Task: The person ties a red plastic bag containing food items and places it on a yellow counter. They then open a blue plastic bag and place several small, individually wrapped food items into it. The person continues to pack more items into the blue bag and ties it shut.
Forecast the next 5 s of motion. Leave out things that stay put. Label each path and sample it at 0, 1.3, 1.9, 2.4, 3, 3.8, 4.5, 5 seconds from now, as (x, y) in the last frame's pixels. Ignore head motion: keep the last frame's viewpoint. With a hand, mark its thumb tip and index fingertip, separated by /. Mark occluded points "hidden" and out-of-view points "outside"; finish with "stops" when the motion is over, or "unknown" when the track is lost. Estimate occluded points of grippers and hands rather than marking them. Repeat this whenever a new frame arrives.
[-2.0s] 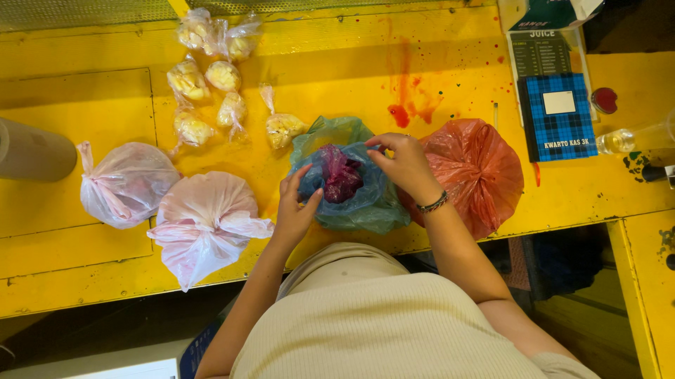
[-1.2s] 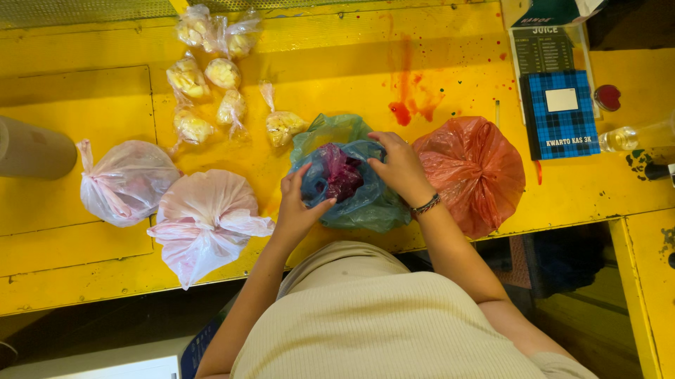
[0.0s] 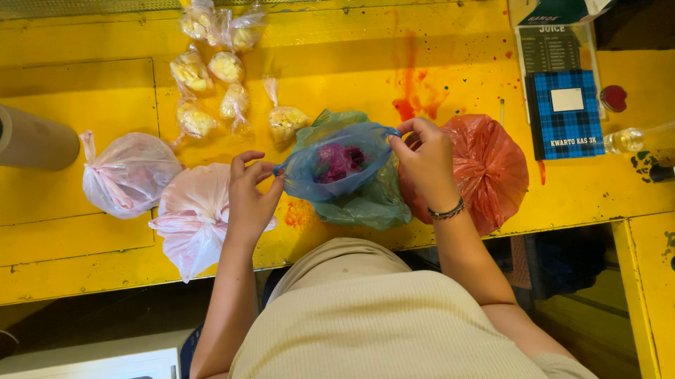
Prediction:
blue plastic bag with purple food: (336, 164) (335, 175) (337, 179) (334, 180) (335, 179) (336, 191) stops
left hand: (280, 177)/(277, 170) (291, 170)/(285, 158) (317, 179)/(300, 139) (315, 173)/(296, 136) (332, 187)/(318, 145) (350, 210)/(344, 159) (335, 196)/(316, 155) (326, 180)/(323, 160)
right hand: (392, 138)/(398, 136) (389, 148)/(396, 141) (374, 151)/(367, 140) (366, 155)/(353, 146) (346, 171)/(331, 151) (343, 174)/(336, 173) (345, 195)/(345, 192) (343, 189)/(341, 184)

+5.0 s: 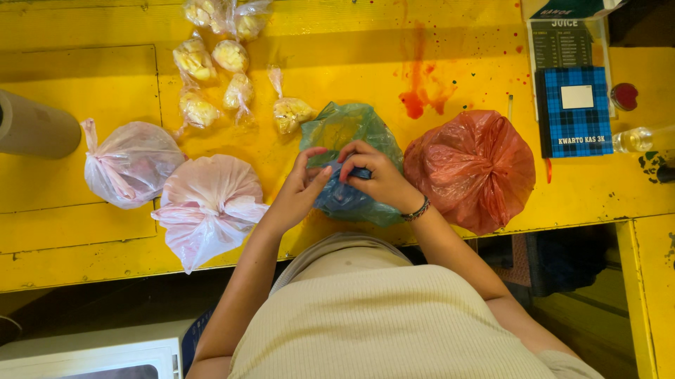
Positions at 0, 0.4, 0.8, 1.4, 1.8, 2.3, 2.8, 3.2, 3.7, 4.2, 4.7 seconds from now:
blue plastic bag with purple food: (341, 188) (337, 187) (339, 186) (334, 182) (334, 179) (336, 183) (332, 183) (332, 183) (337, 180) (341, 173) (383, 123)
left hand: (329, 173)/(326, 152) (319, 170)/(326, 156) (325, 178)/(332, 173) (318, 168)/(304, 158) (308, 165)/(291, 156) (320, 145)/(302, 163) (300, 129)/(286, 155) (289, 137)/(276, 160) (311, 150)/(292, 176) (340, 175)/(324, 186) (331, 233)/(331, 227)
right hand: (346, 183)/(344, 177) (339, 172)/(351, 161) (340, 173)/(364, 166) (340, 187)/(360, 180) (352, 197)/(368, 191) (351, 212)/(365, 205) (360, 218)/(376, 213) (370, 216)/(383, 212) (357, 193)/(357, 164) (349, 179)/(344, 169) (411, 122)/(405, 110)

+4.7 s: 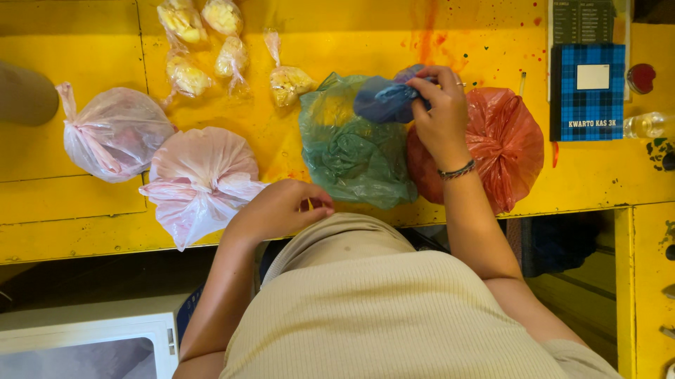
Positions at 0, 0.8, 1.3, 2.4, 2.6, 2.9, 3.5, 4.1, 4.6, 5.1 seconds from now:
blue plastic bag with purple food: (388, 98) (424, 84) (433, 82) (427, 77) (434, 77) stops
green plastic bag: (355, 144) (355, 144) (355, 144) (355, 144) (355, 144) (352, 142) (353, 134) (329, 124) (356, 118) (344, 114)
left hand: (329, 215)/(330, 207) (298, 214)/(294, 210) (382, 243)/(388, 233) (346, 195)/(339, 195) (322, 185)/(307, 176) (322, 175)/(299, 158) (352, 181)/(347, 166) (331, 163)/(298, 141) (307, 160)/(308, 154) (261, 147)/(271, 140)
right hand: (418, 98)/(412, 84) (455, 79)/(450, 64) (466, 77)/(457, 63) (459, 78)/(454, 49) (443, 93)/(432, 88) (359, 150)/(356, 137) (356, 146)/(349, 134) (362, 153)/(351, 145) (400, 117)/(378, 107) (402, 112)/(386, 101)

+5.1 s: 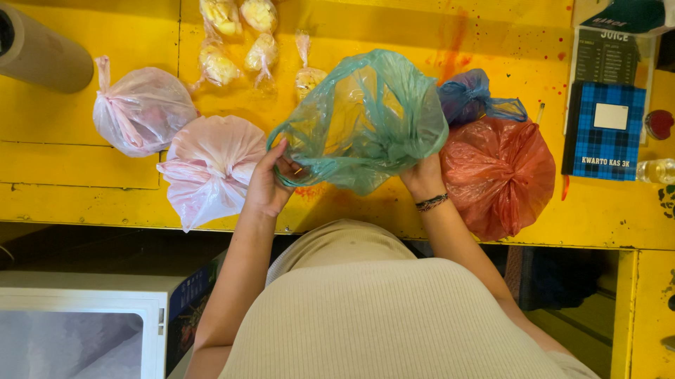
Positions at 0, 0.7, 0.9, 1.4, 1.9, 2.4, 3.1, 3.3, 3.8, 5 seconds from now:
green plastic bag: (364, 123) (349, 128) (348, 141) (341, 137) (346, 160) (351, 159) (350, 160) (350, 160) (347, 170) (364, 167)
small clear packet of yellow food: (309, 81) (309, 81) (309, 81) (309, 81) (309, 81) (301, 80) (301, 87) (301, 93) (312, 81) (349, 190)
left hand: (280, 144)/(291, 139) (287, 155)/(296, 132) (318, 171)/(316, 135) (315, 173)/(307, 129) (316, 196)/(321, 161) (307, 196)/(313, 161) (305, 193)/(308, 161) (304, 194)/(307, 162) (305, 195)/(304, 160) (313, 257)/(286, 229)
right hand: (420, 129)/(406, 117) (401, 137)/(422, 119) (399, 141)/(423, 119) (349, 163)/(340, 151) (323, 115)/(312, 99) (305, 105)/(294, 70) (304, 109)/(292, 78) (303, 113)/(294, 82) (302, 105)/(314, 65) (358, 217)/(357, 193)

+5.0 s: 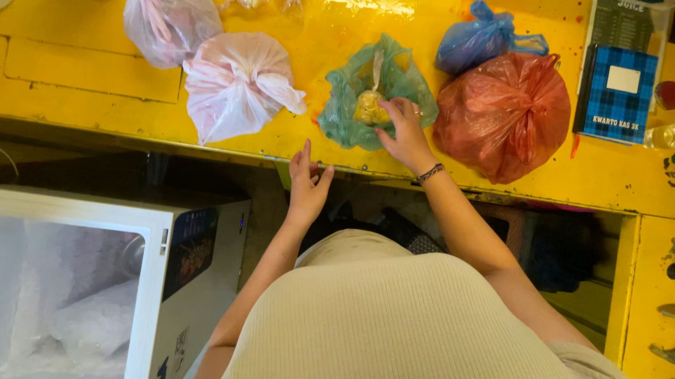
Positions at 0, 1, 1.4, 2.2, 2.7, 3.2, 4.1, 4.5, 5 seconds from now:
green plastic bag: (378, 95) (378, 95) (378, 95) (378, 95) (378, 95) (378, 95) (361, 96) (343, 85) (310, 69)
small clear packet of yellow food: (371, 106) (293, 51) stops
left hand: (331, 171)/(307, 141) (261, 246)/(217, 219) (251, 266)/(208, 242) (247, 280)/(251, 264) (255, 277)/(250, 254) (263, 247)/(253, 223) (336, 131)/(333, 111) (324, 116)/(305, 93) (297, 94)/(273, 66)
right hand: (379, 133)/(381, 104) (332, 228)/(347, 193) (325, 249)/(341, 214) (319, 252)/(335, 217) (318, 253)/(335, 219) (329, 221)/(339, 193) (386, 101)/(406, 62) (365, 89)/(385, 50) (330, 73)/(335, 35)

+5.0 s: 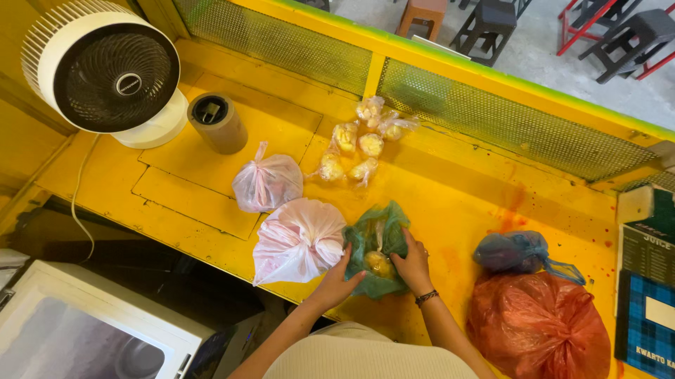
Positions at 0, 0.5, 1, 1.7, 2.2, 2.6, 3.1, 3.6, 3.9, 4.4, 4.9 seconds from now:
green plastic bag: (378, 251) (361, 236) (368, 230) (369, 221) (369, 221) (369, 221) (369, 221) (369, 221) (375, 225) stops
left hand: (364, 275)/(348, 243) (350, 253)/(332, 224) (344, 251)/(334, 222) (341, 243)/(345, 231) (343, 246)/(346, 235) (346, 246)/(348, 236) (347, 247)/(352, 235) (353, 250)/(358, 232) (355, 252)/(352, 233) (359, 250)/(353, 229) (363, 243)/(350, 219)
right hand: (393, 256)/(405, 228) (373, 241)/(380, 214) (394, 233)/(401, 211) (371, 183)/(369, 158) (370, 186)/(356, 168) (368, 182)/(359, 172) (370, 181)/(365, 178) (369, 183)/(365, 179) (369, 180)/(364, 176) (367, 178)/(364, 176) (370, 182)/(367, 181)

